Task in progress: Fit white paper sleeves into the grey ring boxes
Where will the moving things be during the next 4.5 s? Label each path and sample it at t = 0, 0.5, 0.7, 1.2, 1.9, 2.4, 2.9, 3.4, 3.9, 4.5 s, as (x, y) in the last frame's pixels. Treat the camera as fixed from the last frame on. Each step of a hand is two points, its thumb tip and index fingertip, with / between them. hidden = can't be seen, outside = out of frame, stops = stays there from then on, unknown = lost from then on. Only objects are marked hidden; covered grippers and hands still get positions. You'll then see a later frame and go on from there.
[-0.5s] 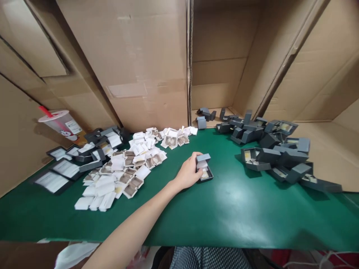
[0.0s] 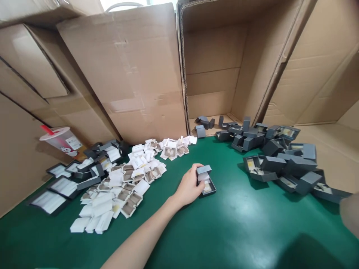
grey ring box: (206, 181) (206, 180) (205, 182) (197, 173) (194, 169) (195, 171) stops
white folded paper sleeve: hidden hidden hidden (201, 152) (207, 158) (209, 156) (210, 168) (212, 150) (210, 153) hidden
small white paper piece: hidden hidden hidden hidden hidden hidden (185, 153) (177, 150) hidden hidden
white paper square: hidden hidden hidden hidden hidden hidden hidden (188, 203) (188, 203) (193, 178)
left hand: (203, 182)/(205, 170) (203, 183)/(204, 169) (203, 183)/(205, 169) (195, 177)/(196, 160) (194, 171)/(188, 153) (201, 171)/(199, 156) (185, 158)/(187, 157) (176, 155)/(175, 148) (198, 192)/(190, 195) (197, 171)/(196, 172)

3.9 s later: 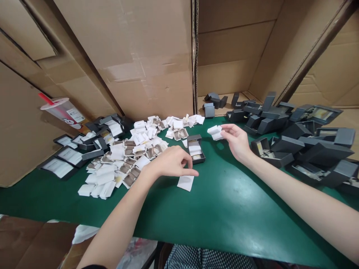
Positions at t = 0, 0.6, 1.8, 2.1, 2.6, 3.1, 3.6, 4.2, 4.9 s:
white folded paper sleeve: (216, 133) hidden (210, 143) (210, 143) (210, 143) (210, 143) (210, 143) (215, 147) hidden
white paper square: (186, 182) (194, 157) (189, 154) (192, 156) (189, 152) (176, 131) hidden hidden hidden
left hand: (197, 171)/(189, 173) (199, 149)/(197, 151) (196, 143)/(195, 146) (198, 146)/(197, 149) (198, 144)/(194, 147) (176, 132)/(171, 123) (184, 148)/(184, 133) (189, 147)/(191, 134) (196, 144)/(198, 133)
right hand: (221, 132)/(221, 129) (209, 140)/(206, 146) (198, 156)/(200, 163) (198, 155)/(204, 163) (210, 144)/(211, 150) outside (223, 142)/(206, 138) (215, 152)/(212, 135) (216, 145)/(208, 138)

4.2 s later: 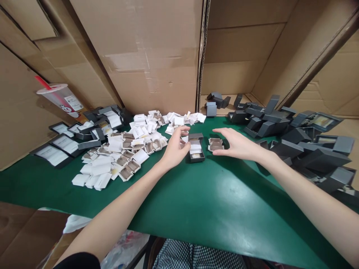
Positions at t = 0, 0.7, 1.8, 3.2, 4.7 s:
left hand: (189, 144)/(191, 131) (196, 141)/(199, 130) (195, 144)/(202, 140) (200, 153)/(208, 154) (201, 147)/(209, 143)
right hand: (213, 152)/(212, 134) (216, 144)/(209, 136) (209, 146)/(206, 130) (207, 160)/(203, 124) (204, 160)/(202, 140)

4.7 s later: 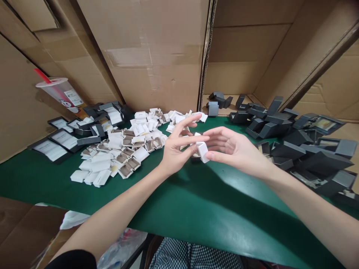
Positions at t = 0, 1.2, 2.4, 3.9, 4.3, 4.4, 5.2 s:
white folded paper sleeve: (203, 152) (202, 149) (211, 142) (212, 147) (204, 151) stops
white paper slip: hidden hidden (197, 147) (180, 146) (180, 146) (180, 146) hidden
right hand: (206, 158)/(205, 138) (217, 140)/(217, 140) (207, 151)/(206, 138) (211, 156)/(211, 145) (205, 159)/(205, 150) (203, 160)/(205, 153) (205, 161)/(205, 155)

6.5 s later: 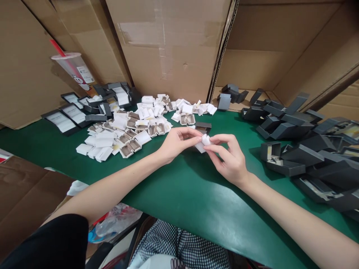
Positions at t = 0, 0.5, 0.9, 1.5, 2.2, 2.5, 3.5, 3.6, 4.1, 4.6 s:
grey ring box: (204, 131) (204, 131) (204, 131) (204, 131) (204, 131) (204, 131) (204, 131) (204, 131) (203, 138) (206, 139)
white folded paper sleeve: (203, 143) (204, 144) (202, 144) (203, 144) (202, 144) (204, 143) (206, 141) (206, 141) (205, 144) (212, 145)
left hand: (204, 140)/(203, 139) (203, 142)/(201, 138) (203, 140)/(200, 138) (206, 139)/(201, 142) (203, 140)/(201, 142) (204, 137)/(203, 140) (200, 134)/(197, 134) (198, 133)/(195, 133) (204, 153)/(200, 123) (206, 157)/(204, 125)
right hand: (211, 150)/(203, 149) (211, 151)/(202, 151) (213, 148)/(205, 147) (213, 148)/(206, 146) (213, 149)/(206, 147) (206, 153)/(207, 142) (209, 147)/(211, 139) (209, 146)/(211, 140) (205, 149)/(206, 142) (212, 150)/(211, 146)

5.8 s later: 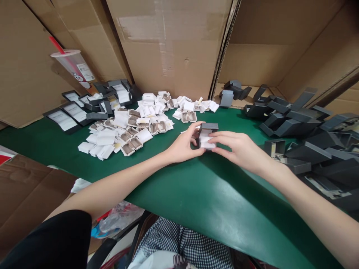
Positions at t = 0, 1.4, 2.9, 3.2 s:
left hand: (205, 151)/(207, 124) (205, 157)/(208, 131) (204, 148)/(207, 143) (206, 147)/(208, 145)
right hand: (213, 149)/(207, 144) (211, 153)/(209, 153) (217, 141)/(213, 141) (215, 144)/(216, 146)

